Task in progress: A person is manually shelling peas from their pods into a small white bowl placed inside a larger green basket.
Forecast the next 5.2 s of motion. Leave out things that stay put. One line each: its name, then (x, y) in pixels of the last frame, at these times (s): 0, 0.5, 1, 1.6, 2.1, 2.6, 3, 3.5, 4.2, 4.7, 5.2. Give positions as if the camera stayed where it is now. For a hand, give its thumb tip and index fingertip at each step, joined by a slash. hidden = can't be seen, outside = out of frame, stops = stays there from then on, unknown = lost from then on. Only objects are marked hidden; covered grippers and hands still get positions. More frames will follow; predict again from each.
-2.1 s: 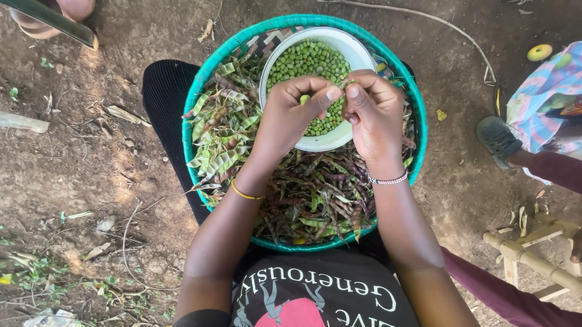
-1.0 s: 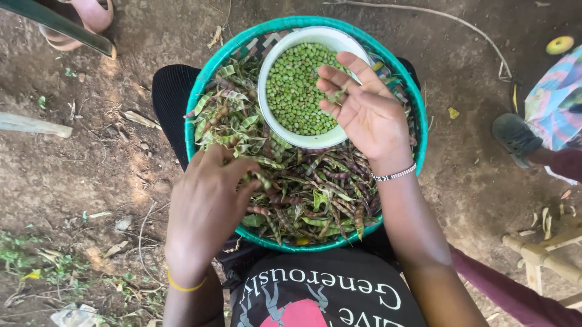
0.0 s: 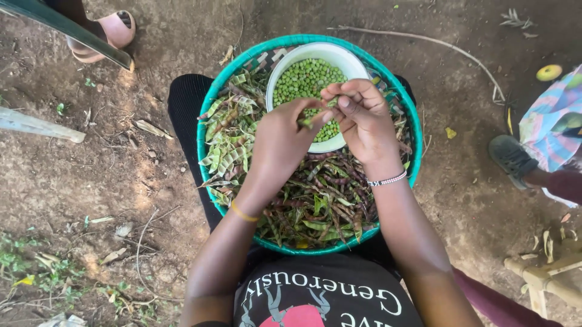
green pea pod: (318, 114) (322, 101) (325, 106) (327, 105) (319, 108) (315, 106) (312, 105) (322, 109) (285, 104) (302, 120) (265, 205)
left hand: (328, 115)/(324, 104) (321, 94)/(333, 97) (327, 107)/(326, 112) (324, 98)/(333, 110) (322, 98)/(328, 94) (312, 91)/(320, 91) (313, 91)/(321, 92) (313, 99)/(322, 98) (296, 94)/(303, 96) (311, 106)/(314, 106) (256, 202)/(282, 191)
right hand: (342, 100)/(343, 87) (337, 97)/(334, 93) (336, 99)/(332, 101) (344, 96)/(338, 99) (338, 95)/(334, 96) (339, 97)/(332, 103) (330, 103)/(329, 100) (332, 104)/(333, 96) (324, 100)/(320, 98) (319, 110)/(317, 117) (331, 97)/(324, 108)

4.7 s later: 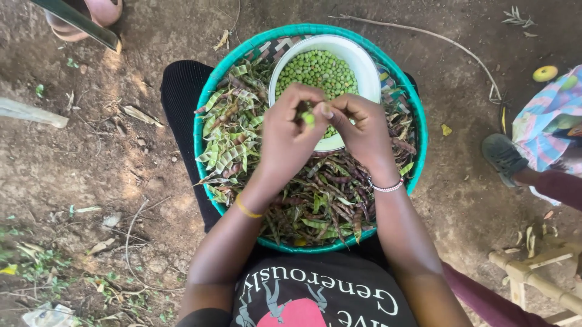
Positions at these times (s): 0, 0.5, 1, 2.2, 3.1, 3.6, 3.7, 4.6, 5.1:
green pea pod: (309, 118) (267, 205) (261, 207) hidden hidden hidden hidden hidden hidden
light green pea pod: hidden hidden hidden hidden (348, 99) (335, 95) (329, 99) (348, 92) (353, 93)
left hand: (319, 104)/(323, 104) (258, 203)/(285, 191) (276, 195)/(282, 186) (329, 110)/(344, 101) (338, 93)/(342, 118) (326, 83)/(331, 87) (311, 72)/(321, 80) (331, 90)/(333, 88) (336, 100)/(336, 95)
right hand: (326, 107)/(322, 114) (340, 94)/(332, 106) (336, 99)/(329, 110) (317, 122)/(317, 133) (357, 87)/(351, 91) (342, 94)/(342, 97) (347, 91)/(345, 97) (345, 86)/(336, 91) (353, 94)/(341, 93)

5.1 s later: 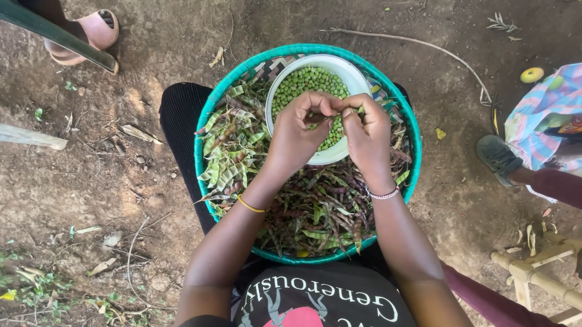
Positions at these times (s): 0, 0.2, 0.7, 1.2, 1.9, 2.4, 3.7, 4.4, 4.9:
light green pea pod: (347, 111) (349, 112) (348, 114) (340, 115) (338, 121) (359, 100) (340, 119) (343, 113) (333, 122)
left hand: (331, 118)/(331, 114) (324, 120)/(328, 118) (336, 117)/(331, 108) (307, 97)/(314, 72) (306, 109)/(315, 111) (304, 97)/(322, 85) (334, 108)/(345, 110) (335, 115)/(333, 106) (328, 105)/(334, 119)
right hand: (347, 111)/(336, 111) (348, 114)/(337, 113) (340, 108)/(341, 113) (335, 109)/(333, 108) (329, 112)/(325, 116) (357, 108)/(353, 90) (351, 113)/(342, 113) (352, 104)/(345, 110) (342, 109)/(336, 114)

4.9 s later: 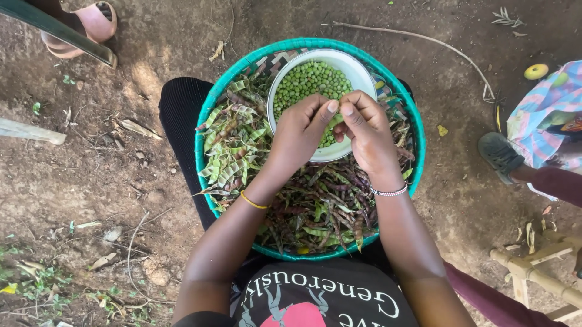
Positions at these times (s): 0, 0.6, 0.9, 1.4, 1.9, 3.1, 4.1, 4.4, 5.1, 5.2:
light green pea pod: (336, 118) (332, 127) (342, 125) (341, 110) (336, 108) (356, 110) (338, 118) (338, 112) stops
left hand: (332, 100)/(337, 115) (329, 106)/(327, 117) (336, 109)/(336, 118) (307, 90)/(308, 108) (315, 91)/(325, 94) (320, 92)/(325, 97) (336, 119)/(341, 119) (328, 103)/(335, 117) (325, 96)/(330, 125) (335, 103)/(335, 134)
right hand: (346, 105)/(339, 110) (342, 111)/(336, 106) (351, 98)/(342, 101) (351, 100)/(336, 93) (346, 101)/(351, 95) (383, 88)/(377, 93) (345, 112)/(344, 109) (343, 115)/(342, 102) (340, 108)/(332, 105) (351, 98)/(340, 98)

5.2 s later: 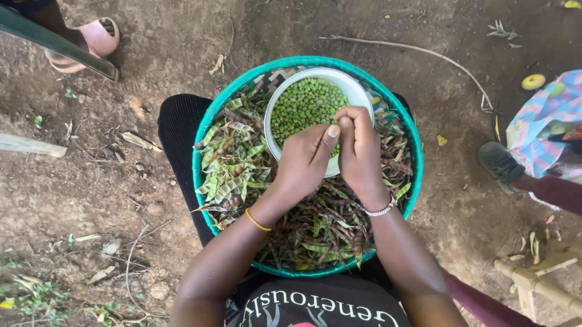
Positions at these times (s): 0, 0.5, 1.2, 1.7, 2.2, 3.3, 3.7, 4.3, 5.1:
light green pea pod: (334, 130) (334, 129) (286, 187) (253, 228) hidden hidden hidden hidden hidden
left hand: (332, 123)/(332, 152) (324, 117)/(314, 147) (318, 128)/(298, 152) (273, 229)/(257, 223) (291, 238)/(304, 235) (309, 271)/(321, 252) (293, 275)/(339, 273) (304, 254)/(303, 248) (289, 238)/(291, 224)
right hand: (347, 117)/(336, 116) (340, 127)/(336, 118) (329, 132)/(315, 129) (364, 128)/(353, 122) (362, 130)/(351, 124) (357, 129)/(346, 123) (371, 124)/(362, 120) (383, 144)/(379, 134) (316, 221)/(310, 217)

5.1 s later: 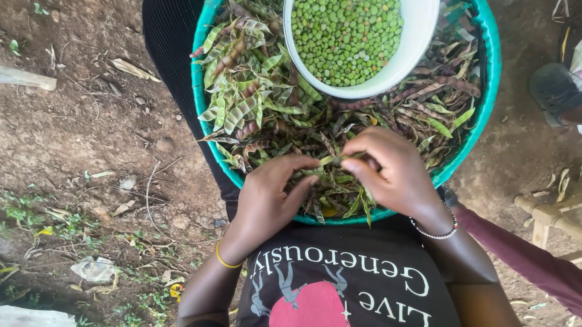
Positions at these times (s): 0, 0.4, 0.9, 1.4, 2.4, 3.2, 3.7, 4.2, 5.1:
handful of green and purple pea pods: (338, 162) (371, 169) (357, 176) (396, 157) (411, 158) (408, 160) (414, 140) stops
left hand: (316, 178)/(318, 161) (321, 220)/(316, 211) (313, 187)/(318, 174) (286, 188)/(310, 167) (320, 175)/(332, 170) (316, 190)/(328, 178) (326, 217)/(304, 206) (322, 213)/(299, 211) (322, 217)/(304, 213)
right hand: (348, 158)/(341, 153) (372, 162)/(354, 160) (361, 192)/(353, 184) (401, 157)/(401, 141) (434, 153)/(422, 127) (414, 148)/(399, 138) (372, 189)/(362, 183) (332, 178)/(311, 167) (327, 175)/(321, 170)

